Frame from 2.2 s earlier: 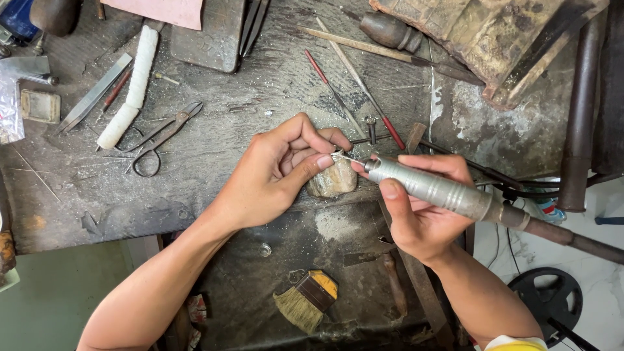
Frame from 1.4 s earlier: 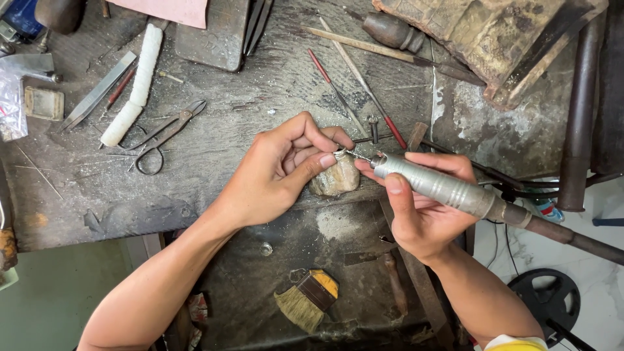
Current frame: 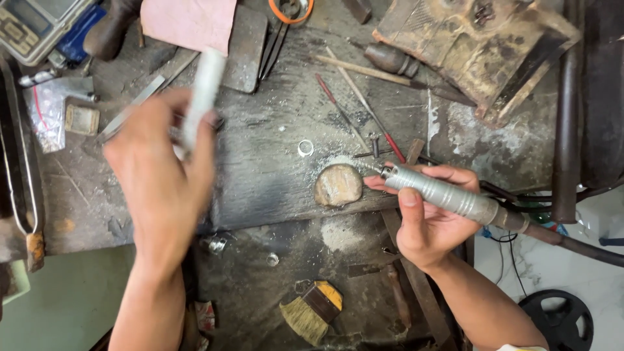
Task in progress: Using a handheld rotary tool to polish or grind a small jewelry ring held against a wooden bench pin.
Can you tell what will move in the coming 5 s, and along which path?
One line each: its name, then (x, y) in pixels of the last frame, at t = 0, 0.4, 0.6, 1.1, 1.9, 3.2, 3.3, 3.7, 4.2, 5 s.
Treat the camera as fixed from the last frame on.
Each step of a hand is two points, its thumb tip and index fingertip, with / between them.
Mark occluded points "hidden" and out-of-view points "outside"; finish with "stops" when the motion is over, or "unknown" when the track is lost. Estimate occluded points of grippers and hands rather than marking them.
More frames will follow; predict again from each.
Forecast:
silver rotary tool handpiece: (449, 197) (437, 205) (436, 207) (458, 191) (453, 187) (452, 185) (452, 184) (447, 185) (439, 190) (433, 197)
silver ring: (305, 147) (305, 147) (305, 147) (305, 147) (345, 165) (339, 161) (339, 160) (342, 161) stops
white wax stick: (201, 101) (332, 184) (332, 185) (253, 101) (237, 121) stops
left hand: (205, 112)/(196, 103) (331, 195)/(337, 178) (333, 194)/(338, 177) (296, 146)/(292, 121) (340, 170)/(348, 160) (335, 154)/(352, 151) (336, 154)/(351, 150) (337, 166)/(343, 155) (342, 171)/(345, 156) (342, 170)/(326, 173)
right hand: (402, 190)/(427, 174) (389, 207)/(416, 182) (389, 207)/(415, 184) (418, 187)/(444, 166) (421, 183)/(443, 168) (419, 183)/(440, 168) (419, 183)/(439, 166) (410, 182)/(433, 166) (400, 182)/(418, 169) (392, 187)/(418, 174)

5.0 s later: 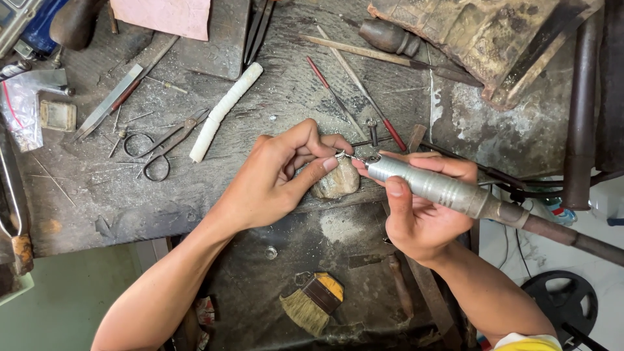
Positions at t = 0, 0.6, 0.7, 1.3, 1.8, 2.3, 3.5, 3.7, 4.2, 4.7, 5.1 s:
silver rotary tool handpiece: (437, 188) (433, 190) (433, 189) (435, 184) (436, 185) (440, 182) (439, 178) (438, 185) (445, 188) (446, 189) (453, 190)
left hand: (337, 161)/(320, 165) (334, 161)/(313, 167) (334, 161)/(313, 166) (335, 161)/(314, 166) (334, 161)/(315, 166) (333, 162)/(321, 165) (335, 161)/(319, 167) (335, 160)/(318, 166) (331, 158)/(325, 163) (330, 140)/(345, 144) (336, 135)/(352, 142)
right hand: (391, 178)/(420, 164) (373, 173)/(397, 155) (372, 171)/(396, 155) (371, 169)/(388, 154) (372, 171)/(389, 154) (380, 171)/(399, 153) (375, 172)/(385, 152) (375, 176)/(387, 154) (382, 180)/(398, 157) (391, 181)/(403, 158) (401, 178)/(415, 156)

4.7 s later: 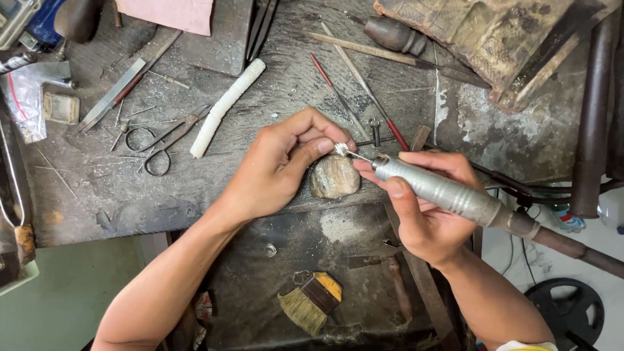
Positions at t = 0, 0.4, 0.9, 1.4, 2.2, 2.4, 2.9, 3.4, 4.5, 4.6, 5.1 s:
silver rotary tool handpiece: (447, 192) (454, 194) (457, 191) (458, 190) (460, 188) stops
left hand: (329, 140)/(345, 143) (336, 134)/(352, 142) (338, 133)/(354, 144) (340, 134)/(354, 145) (343, 145)/(362, 143) stops
right hand: (390, 183)/(404, 160) (401, 180)/(417, 158) (408, 178)/(424, 157) (411, 175)/(428, 154) (413, 173)/(429, 152) (416, 173)/(432, 152) stops

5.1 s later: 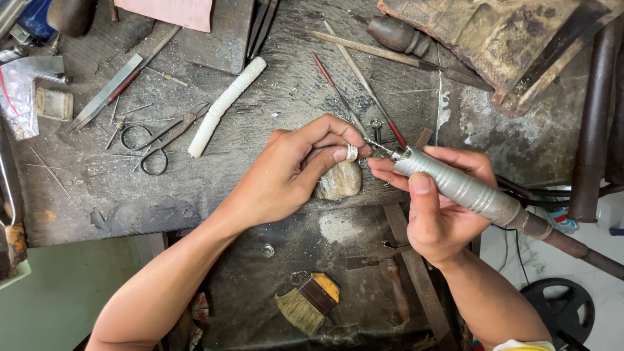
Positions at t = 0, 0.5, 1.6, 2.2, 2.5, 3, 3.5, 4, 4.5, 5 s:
silver rotary tool handpiece: (463, 189) (464, 189) (453, 191) (448, 195) (446, 195) (451, 185) (457, 196) (456, 182) (454, 174) (452, 191)
left hand: (345, 149)/(362, 145) (345, 152)/(362, 147) (341, 168)/(340, 163) (337, 165)/(322, 172) (337, 167)/(325, 171) (336, 165)/(323, 172) (333, 164)/(336, 164) (343, 175)/(333, 151) (344, 177)/(332, 155) (337, 166)/(332, 167)
right hand: (417, 173)/(435, 152) (419, 173)/(435, 152) (399, 182)/(420, 164) (384, 185)/(411, 165) (383, 185)/(408, 165) (388, 180)/(406, 159) (401, 184)/(423, 165) (413, 175)/(416, 155) (414, 170)/(414, 151) (395, 181)/(410, 164)

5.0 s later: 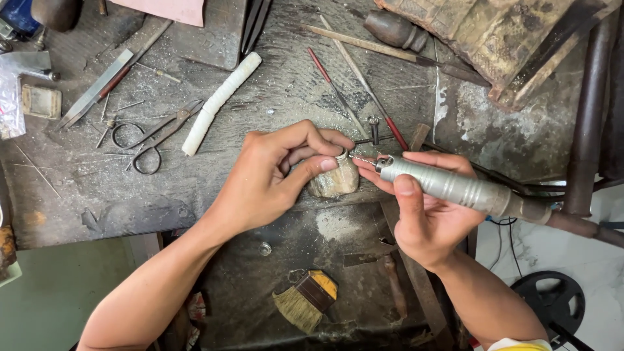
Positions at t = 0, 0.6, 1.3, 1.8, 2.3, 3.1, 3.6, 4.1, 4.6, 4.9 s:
silver rotary tool handpiece: (452, 186) (446, 193) (445, 194) (442, 199) (452, 202) (447, 200) (451, 200) (449, 198) (443, 189) (445, 187)
left hand: (336, 162)/(332, 163) (337, 158)/(319, 166) (334, 160)/(320, 164) (336, 161)/(311, 165) (332, 159)/(322, 163) (334, 155)/(331, 154) (343, 170)/(339, 144) (345, 175)/(335, 158) stops
right hand: (395, 176)/(410, 159) (385, 180)/(407, 161) (376, 181)/(394, 161) (372, 180)/(389, 162) (387, 187)/(409, 166) (391, 187)/(406, 166) (393, 186)/(411, 164) (396, 186)/(416, 163) (391, 177)/(406, 154) (396, 177)/(409, 154)

